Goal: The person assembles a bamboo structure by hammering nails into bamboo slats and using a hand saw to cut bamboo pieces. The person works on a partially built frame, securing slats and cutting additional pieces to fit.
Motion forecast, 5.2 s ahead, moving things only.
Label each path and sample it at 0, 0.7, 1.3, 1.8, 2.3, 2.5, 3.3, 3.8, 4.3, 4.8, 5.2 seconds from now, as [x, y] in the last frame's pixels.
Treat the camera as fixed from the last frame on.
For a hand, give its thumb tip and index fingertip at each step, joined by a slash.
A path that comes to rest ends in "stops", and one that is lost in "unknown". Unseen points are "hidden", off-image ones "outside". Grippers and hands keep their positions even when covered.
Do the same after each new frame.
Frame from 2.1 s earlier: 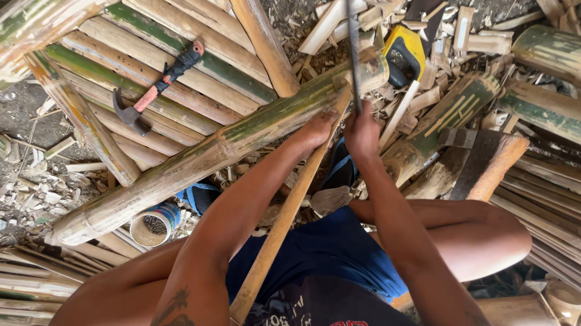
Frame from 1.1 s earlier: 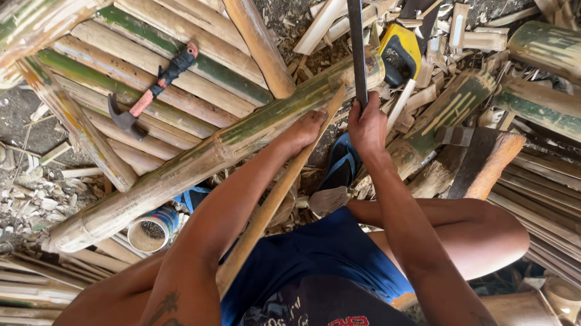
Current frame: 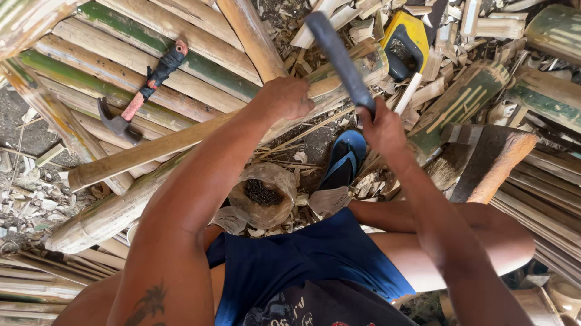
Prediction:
tapered bamboo slat: [218, 124] [85, 73] [64, 32] [67, 28] [77, 29] [86, 35] [87, 38] [83, 37] [88, 40] [187, 84] [269, 122]
machete with blue handle: [350, 77] [284, 66] [268, 65] [266, 60] [252, 88] [214, 135] [75, 119] [74, 126] [191, 151] [323, 56] [349, 78]
left hand: [312, 107]/[299, 98] [166, 48]/[153, 7] [126, 14]/outside [128, 18]/outside [125, 3]/outside [112, 5]/outside [125, 68]/[97, 33] [125, 74]/[97, 31] [64, 50]/[73, 70] unknown
right hand: [360, 109]/[371, 109] [283, 93]/[289, 99] [265, 89]/[269, 95] [266, 87]/[271, 94] [257, 120]/[263, 107] [232, 159]/[228, 140] [123, 163]/[103, 134] [133, 176]/[111, 145] [202, 178]/[199, 138] [317, 112]/[324, 106] [344, 121]/[355, 114]

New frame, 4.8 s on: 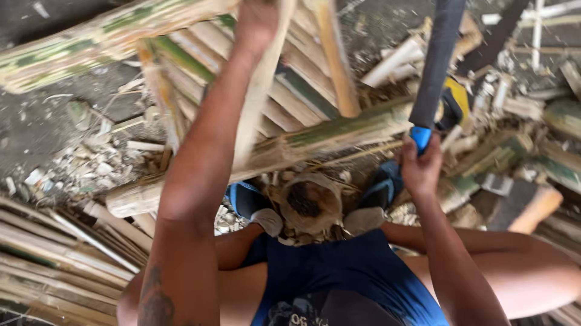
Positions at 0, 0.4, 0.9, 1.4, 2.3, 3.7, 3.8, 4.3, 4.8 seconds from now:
tapered bamboo slat: [287, 88] [350, 138] [356, 140] [357, 144] [399, 139] [267, 145] [263, 140] [308, 123] [339, 93]
machete with blue handle: [428, 95] [432, 119] [414, 115] [412, 116] [445, 84] [288, 120] [284, 115] [441, 116] [457, 124]
right hand: [407, 139]/[414, 136] [416, 155]/[427, 151] [411, 151]/[421, 143] [413, 148]/[423, 144] [431, 133]/[444, 128] [297, 151]/[303, 144] [296, 154]/[301, 147] [427, 146]/[431, 146] [447, 150]/[460, 147]

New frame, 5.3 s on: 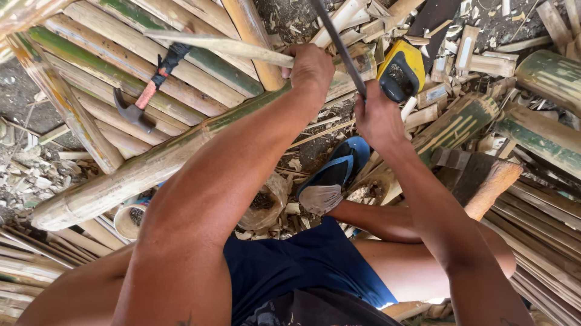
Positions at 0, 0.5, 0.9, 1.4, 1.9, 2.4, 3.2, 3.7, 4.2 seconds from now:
tapered bamboo slat: [250, 52] [253, 55] [249, 55] [238, 48] [227, 49] [231, 64] [275, 123] [219, 78] outside
machete with blue handle: [345, 56] [337, 56] [332, 54] [362, 58] [349, 60] [337, 61] [349, 72] [346, 103] [205, 91]
left hand: [294, 78]/[290, 67] [297, 75]/[294, 66] [294, 76]/[291, 65] [291, 79]/[288, 69] [287, 77]/[284, 67] [285, 76]/[286, 67] [302, 102]/[288, 75] [213, 68]/[204, 54] [71, 17]/[71, 19]
right hand: [360, 96]/[368, 88] [356, 98]/[365, 90] [350, 93]/[359, 86] [359, 90]/[368, 87] [351, 92]/[358, 86] [349, 98]/[357, 93] [330, 100]/[332, 102] [330, 97]/[346, 82] outside

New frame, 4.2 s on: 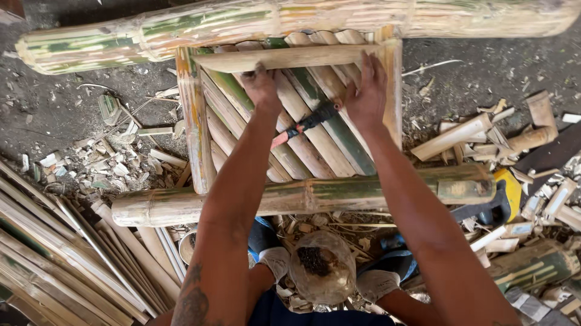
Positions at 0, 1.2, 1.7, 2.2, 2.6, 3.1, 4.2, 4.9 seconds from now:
tapered bamboo slat: [290, 58] [302, 55] [297, 57] [300, 56] [301, 55] [292, 58] [284, 47] [284, 47]
claw hammer with taped red handle: [292, 132] [292, 132] [292, 132] [292, 132] [292, 132] [290, 146] [375, 214] [374, 163]
left hand: [260, 62]/[256, 61] [269, 66]/[272, 47] [273, 69]/[278, 48] [273, 66]/[281, 49] [278, 68]/[284, 47] [267, 78]/[268, 51] [318, 248]/[313, 250] [321, 168]/[323, 155]
right hand: [353, 82]/[366, 51] [348, 69]/[357, 46] [353, 76]/[352, 58] [351, 77]/[351, 54] [356, 77]/[355, 55] [300, 151]/[296, 135] [370, 236]/[382, 228] [372, 173]/[380, 167]

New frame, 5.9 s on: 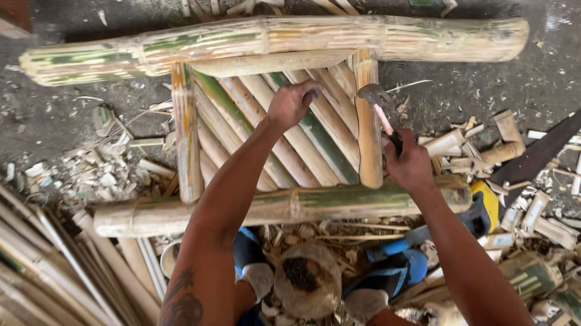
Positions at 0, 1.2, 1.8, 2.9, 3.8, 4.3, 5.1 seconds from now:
tapered bamboo slat: [271, 62] [273, 80] [272, 83] [276, 83] [273, 85] [273, 87] [266, 70]
claw hammer with taped red handle: [391, 134] [381, 116] [386, 112] [380, 116] [382, 115] [383, 92] [347, 187]
left hand: [312, 96]/[320, 84] [328, 76]/[334, 66] [327, 75]/[333, 65] [321, 69]/[321, 62] [314, 77]/[314, 66] [310, 80]/[314, 68] [311, 266]/[310, 265]
right hand: [388, 143]/[398, 135] [375, 117]/[383, 114] [378, 112]/[387, 110] [375, 116]/[382, 115] [375, 108]/[385, 108] [379, 98]/[385, 103] [345, 190]/[345, 199]

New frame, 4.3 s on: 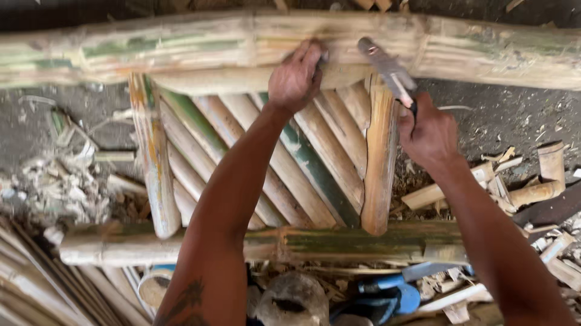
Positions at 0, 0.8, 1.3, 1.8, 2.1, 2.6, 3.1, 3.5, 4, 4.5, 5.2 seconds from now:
tapered bamboo slat: [261, 80] [251, 55] [251, 55] [251, 55] [258, 61] [254, 76] [255, 75] [266, 73] [260, 73] stops
claw hammer with taped red handle: [410, 104] [350, 240] [328, 255] [288, 165] [262, 124] [244, 113] [256, 114] [256, 104] [261, 116] [248, 91] [250, 111]
left hand: [312, 72]/[318, 59] [299, 283]/[299, 280] [297, 280]/[294, 278] [178, 103]/[174, 92] [171, 59]/[168, 53] [174, 76]/[170, 69] [178, 79]/[176, 71] [186, 82]/[183, 74] [186, 90]/[166, 69] [185, 91]/[164, 74] [182, 91]/[163, 75]
right hand: [402, 111]/[408, 113] [346, 252]/[344, 252] [320, 266]/[321, 260] [282, 175]/[295, 183] [256, 134]/[273, 142] [239, 117]/[246, 113] [258, 115]/[264, 110] [259, 113]/[268, 105] [261, 118]/[271, 113] [250, 107]/[263, 100] [249, 104]/[261, 103]

